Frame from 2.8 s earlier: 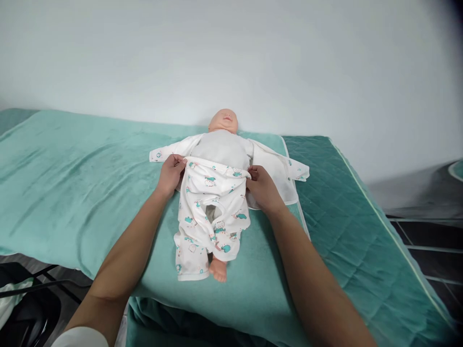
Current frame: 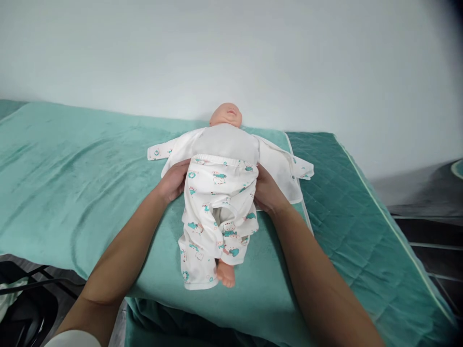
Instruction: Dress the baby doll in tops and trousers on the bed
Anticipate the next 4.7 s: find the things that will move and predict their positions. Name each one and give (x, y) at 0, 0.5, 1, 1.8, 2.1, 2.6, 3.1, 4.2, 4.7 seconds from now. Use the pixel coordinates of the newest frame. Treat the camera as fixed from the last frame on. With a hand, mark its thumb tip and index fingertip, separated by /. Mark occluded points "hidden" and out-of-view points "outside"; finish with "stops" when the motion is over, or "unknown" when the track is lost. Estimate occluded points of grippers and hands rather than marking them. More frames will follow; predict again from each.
left hand: (201, 165)/(204, 165) (205, 170)/(206, 167) (200, 166)/(204, 162) (203, 183)/(208, 167) (204, 178)/(207, 167) (203, 169)/(207, 169) (199, 164)/(201, 160) (198, 139)/(191, 143) (193, 149)/(191, 151)

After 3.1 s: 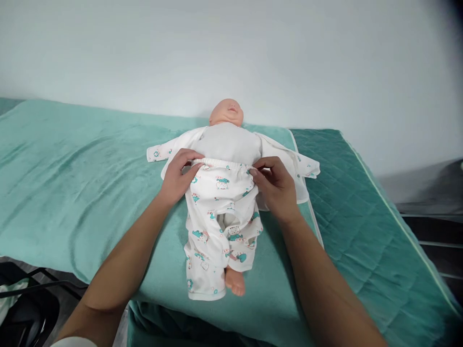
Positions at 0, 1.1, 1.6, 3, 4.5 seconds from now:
white printed baby trousers: (222, 216) (222, 205) (220, 205) (223, 204) (225, 206)
left hand: (201, 164)/(203, 159) (200, 137)/(193, 141) (194, 148)/(193, 149) (200, 152)/(198, 152) (208, 157)/(209, 158)
right hand: (254, 172)/(257, 169) (244, 142)/(247, 153) (253, 153)/(254, 151) (247, 159)/(246, 157) (244, 157)/(241, 159)

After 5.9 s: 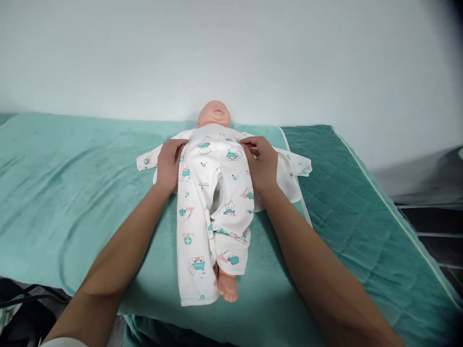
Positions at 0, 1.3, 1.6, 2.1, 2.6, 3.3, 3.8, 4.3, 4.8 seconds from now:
white printed baby trousers: (214, 208) (213, 210) (214, 202) (214, 197) (212, 198) (210, 200) (211, 204) stops
left hand: (184, 148)/(189, 144) (204, 141)/(197, 143) (202, 132)/(196, 135) (198, 134)/(204, 131) (185, 162)/(189, 149) (180, 159)/(181, 166) (178, 158)/(176, 163) (179, 169)/(179, 165) (181, 172)/(182, 172)
right hand: (242, 145)/(239, 144) (224, 143)/(230, 149) (221, 132)/(231, 140) (225, 132)/(226, 134) (239, 158)/(234, 148) (206, 259)/(199, 251) (195, 288)/(194, 288) (247, 259)/(238, 255) (248, 304)/(255, 316)

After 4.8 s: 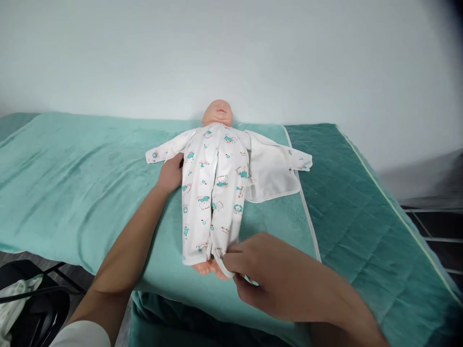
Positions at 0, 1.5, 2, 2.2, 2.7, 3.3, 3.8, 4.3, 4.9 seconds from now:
left hand: (187, 165)/(188, 165) (201, 194)/(202, 187) (183, 182)/(185, 187) (167, 169)/(168, 165) (166, 161)/(163, 166) (154, 156)/(156, 157) stops
right hand: (245, 275)/(250, 284) (233, 200)/(225, 198) (246, 199)/(245, 207) (277, 178)/(278, 177) (284, 175)/(295, 169) (271, 149)/(277, 149) (273, 148)/(280, 146) (274, 149)/(278, 146) (268, 143)/(271, 156)

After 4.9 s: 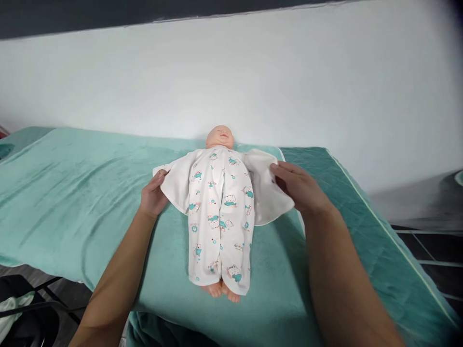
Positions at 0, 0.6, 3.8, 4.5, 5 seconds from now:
white printed baby top: (263, 186) (232, 183) (247, 179) (224, 176) (224, 178)
left hand: (165, 176)/(165, 176) (164, 176)/(165, 179) (186, 173)/(190, 179) (218, 139)/(224, 135) (222, 148)/(221, 149)
right hand: (266, 167)/(269, 178) (235, 177)/(231, 165) (326, 227)/(290, 226) (231, 150)/(233, 154) (230, 150)/(232, 153)

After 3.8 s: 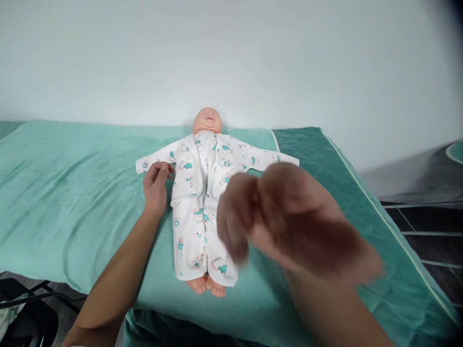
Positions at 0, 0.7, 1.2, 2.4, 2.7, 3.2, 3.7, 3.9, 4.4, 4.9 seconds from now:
white printed baby top: (211, 168) (207, 165) (208, 167) (206, 169) (206, 170) (205, 169) (206, 170) (207, 169) (201, 169) (200, 168)
left hand: (167, 164)/(172, 170) (200, 123)/(206, 118) (207, 134)/(206, 135) (205, 132)/(207, 134) (211, 132)/(208, 134) (205, 140)/(209, 134) (201, 138)/(210, 134) (202, 138)/(210, 136) (199, 152)/(201, 153) (204, 149)/(202, 152)
right hand: (307, 229)/(264, 226) (217, 136)/(219, 141) (215, 136)/(218, 139) (207, 137)/(207, 135) (206, 142)/(206, 138) (205, 145)/(204, 136) (217, 139)/(209, 138) (217, 139)/(208, 141) (203, 159)/(213, 151) (215, 151)/(216, 154)

